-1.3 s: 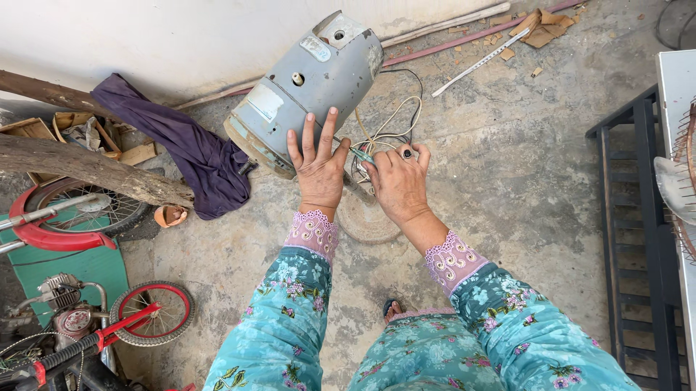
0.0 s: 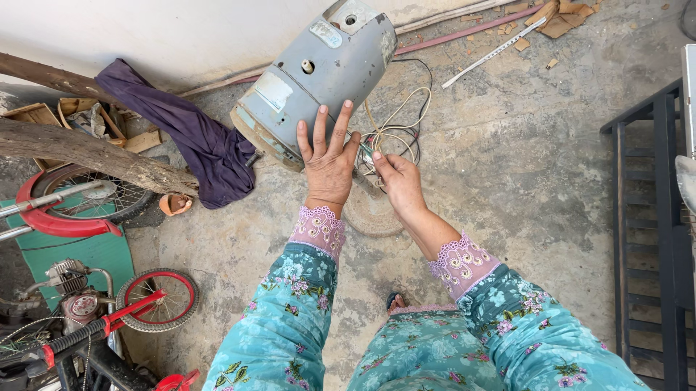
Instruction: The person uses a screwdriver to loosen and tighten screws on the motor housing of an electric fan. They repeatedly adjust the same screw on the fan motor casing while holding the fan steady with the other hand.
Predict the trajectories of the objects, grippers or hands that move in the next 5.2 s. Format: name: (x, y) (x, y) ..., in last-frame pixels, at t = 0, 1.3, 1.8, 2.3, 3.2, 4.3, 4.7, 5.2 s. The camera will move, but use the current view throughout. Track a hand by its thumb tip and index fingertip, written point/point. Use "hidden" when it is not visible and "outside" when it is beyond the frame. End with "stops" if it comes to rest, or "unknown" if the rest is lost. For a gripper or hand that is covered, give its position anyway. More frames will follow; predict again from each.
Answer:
green-handled screwdriver: (368, 157) (534, 185) (636, 243) outside outside outside outside outside
grey fan motor on stand: (313, 81) (324, 127) stops
left hand: (357, 140)/(358, 137) (491, 174)/(495, 167) (582, 222)/(597, 217) outside outside outside outside outside
right hand: (376, 152)/(376, 173) (512, 186)/(533, 174) (605, 239)/(635, 233) outside outside outside outside outside

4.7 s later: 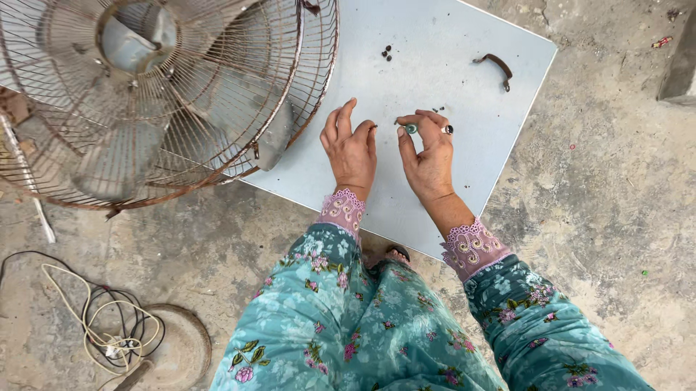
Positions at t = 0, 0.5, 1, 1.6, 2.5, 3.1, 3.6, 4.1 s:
green-handled screwdriver: (410, 129) (261, 194) (80, 320) outside outside outside outside outside
left hand: (374, 132)/(372, 129) (250, 208)/(244, 201) (81, 340)/(69, 339) outside outside outside outside outside
right hand: (400, 131)/(400, 125) (265, 202)/(259, 195) (85, 329)/(76, 321) outside outside outside outside outside

